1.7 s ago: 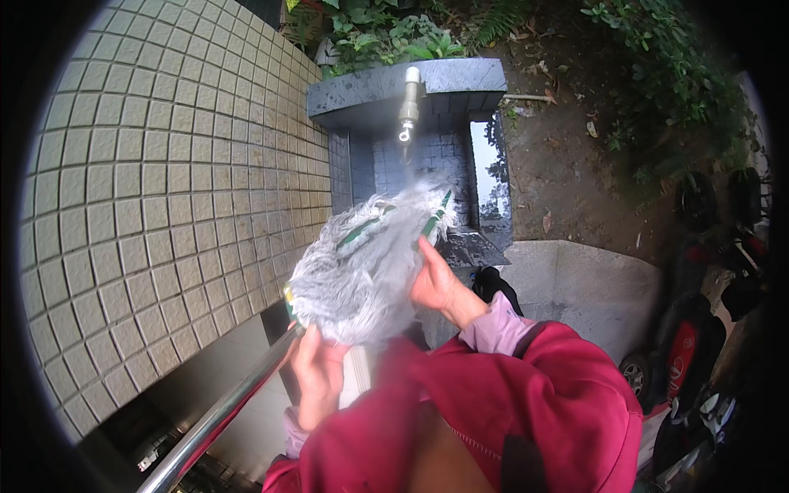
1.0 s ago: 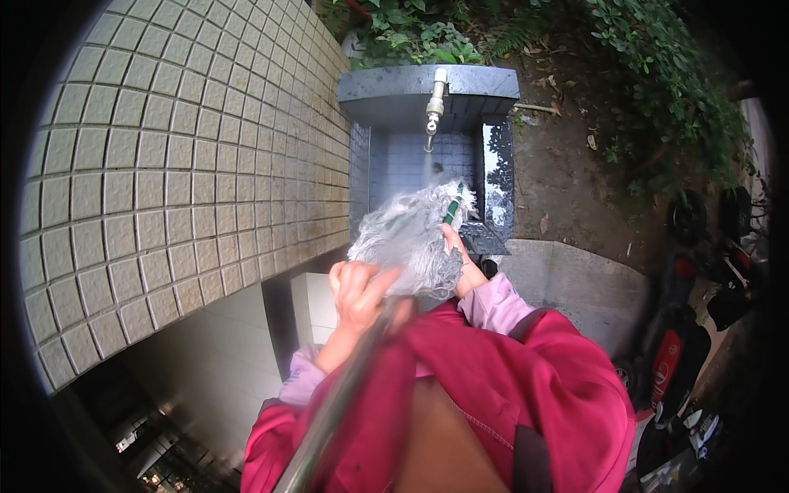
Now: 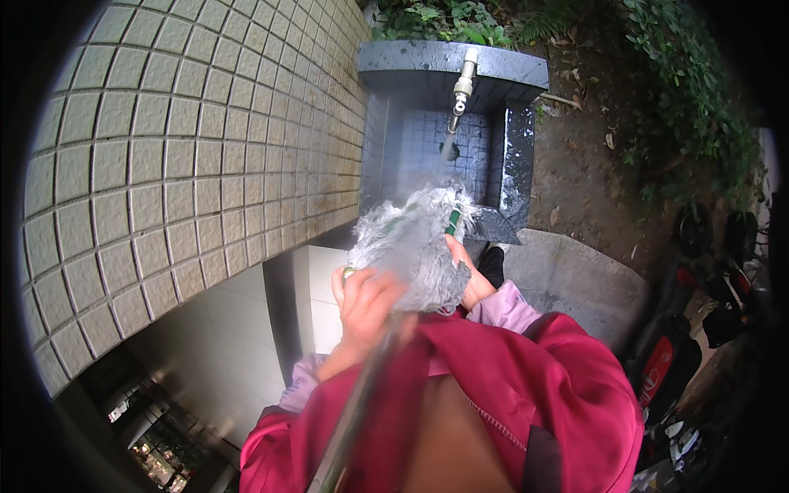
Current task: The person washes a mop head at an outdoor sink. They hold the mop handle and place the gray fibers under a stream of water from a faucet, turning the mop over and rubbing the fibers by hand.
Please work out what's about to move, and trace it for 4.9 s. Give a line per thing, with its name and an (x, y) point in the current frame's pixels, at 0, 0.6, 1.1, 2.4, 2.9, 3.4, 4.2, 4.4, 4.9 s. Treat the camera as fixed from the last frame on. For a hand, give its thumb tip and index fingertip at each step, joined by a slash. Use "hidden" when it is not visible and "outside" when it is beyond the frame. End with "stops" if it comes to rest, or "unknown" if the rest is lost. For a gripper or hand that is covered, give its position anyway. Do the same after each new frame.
flat mop with gray fibers, green backing and metal handle: (407, 253) (420, 244) (394, 251) (409, 253) (406, 251) (384, 255) (348, 237) (355, 234) (353, 224)
left hand: (408, 310)/(401, 287) (413, 294)/(407, 268) (367, 312)/(359, 285) (406, 313)/(399, 289) (405, 312)/(399, 288) (383, 304)/(373, 283) (340, 276)/(322, 253) (354, 279)/(333, 255) (333, 265)/(311, 250)
right hand: (436, 235)/(413, 239) (452, 225)/(428, 226) (441, 224)/(419, 224) (447, 231)/(415, 239) (450, 232)/(416, 239) (410, 231)/(389, 236) (382, 208)/(372, 212) (382, 209)/(373, 215) (376, 198)/(367, 208)

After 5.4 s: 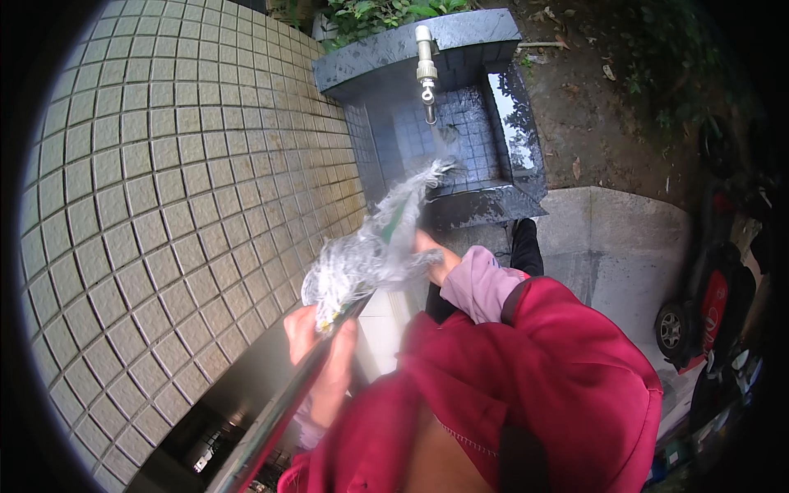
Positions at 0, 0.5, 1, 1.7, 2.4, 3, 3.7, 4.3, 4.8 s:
flat mop with gray fibers, green backing and metal handle: (357, 265) (307, 280) (289, 311) (309, 302) (378, 249) (317, 311) (286, 342) (341, 281) (404, 237)
left hand: (351, 325)/(325, 308) (260, 374)/(253, 354) (224, 418)/(217, 388) (249, 410)/(247, 384) (332, 312)/(328, 301) (264, 444)/(238, 410) (235, 469)/(206, 437) (276, 380)/(271, 363) (389, 297)/(357, 287)
right hand: (399, 219)/(378, 228) (356, 245)/(341, 252) (336, 276)/(323, 291) (355, 269)/(348, 281) (431, 190)/(418, 205) (369, 269)/(355, 272) (354, 309)/(340, 312) (396, 224)/(395, 234) (445, 208)/(433, 214)

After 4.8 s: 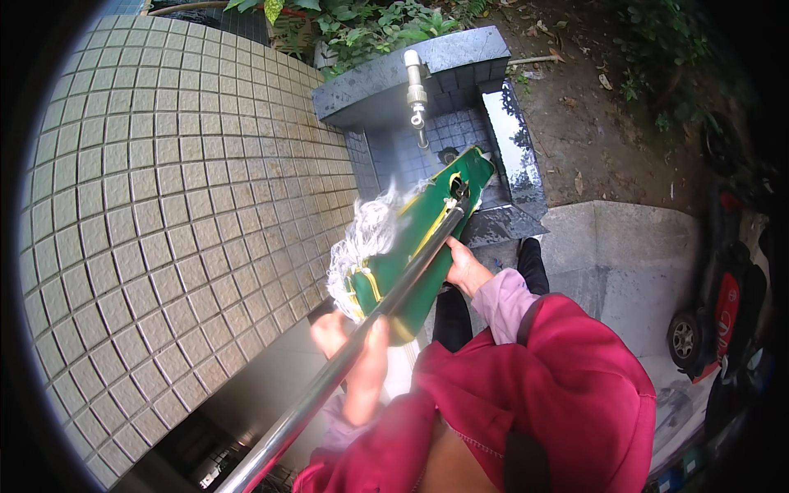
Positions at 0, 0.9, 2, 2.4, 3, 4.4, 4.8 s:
flat mop with gray fibers, green backing and metal handle: (397, 261) (370, 270) (414, 276) (383, 299) (380, 294) (361, 281) (366, 267)
left hand: (377, 319)/(347, 310) (318, 314)/(321, 299) (393, 348)/(384, 309) (372, 374)/(354, 347) (362, 367)/(347, 347) (329, 365)/(301, 343) (344, 345)/(319, 324)
right hand: (441, 232)/(429, 239) (418, 218)/(421, 220) (457, 221)/(438, 226) (414, 253)/(404, 260) (423, 243)/(415, 246) (387, 234)/(392, 246) (429, 228)/(408, 234)

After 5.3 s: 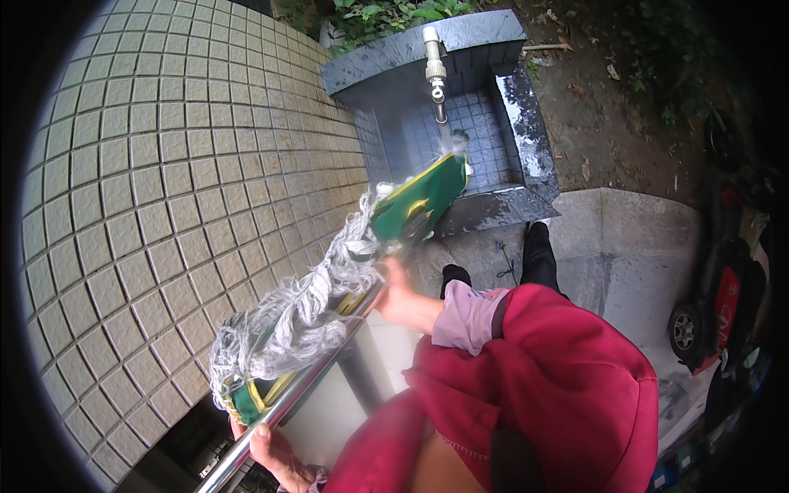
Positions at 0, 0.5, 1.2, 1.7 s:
flat mop with gray fibers, green backing and metal handle: (314, 308) (316, 334) (330, 286) (426, 225)
left hand: (259, 428)/(236, 396) (279, 454)/(243, 422) (277, 416)/(251, 377) (401, 294)/(401, 259)
right hand: (383, 257)/(369, 263) (383, 279)/(360, 280) (402, 229)/(371, 238) (467, 165)/(440, 175)

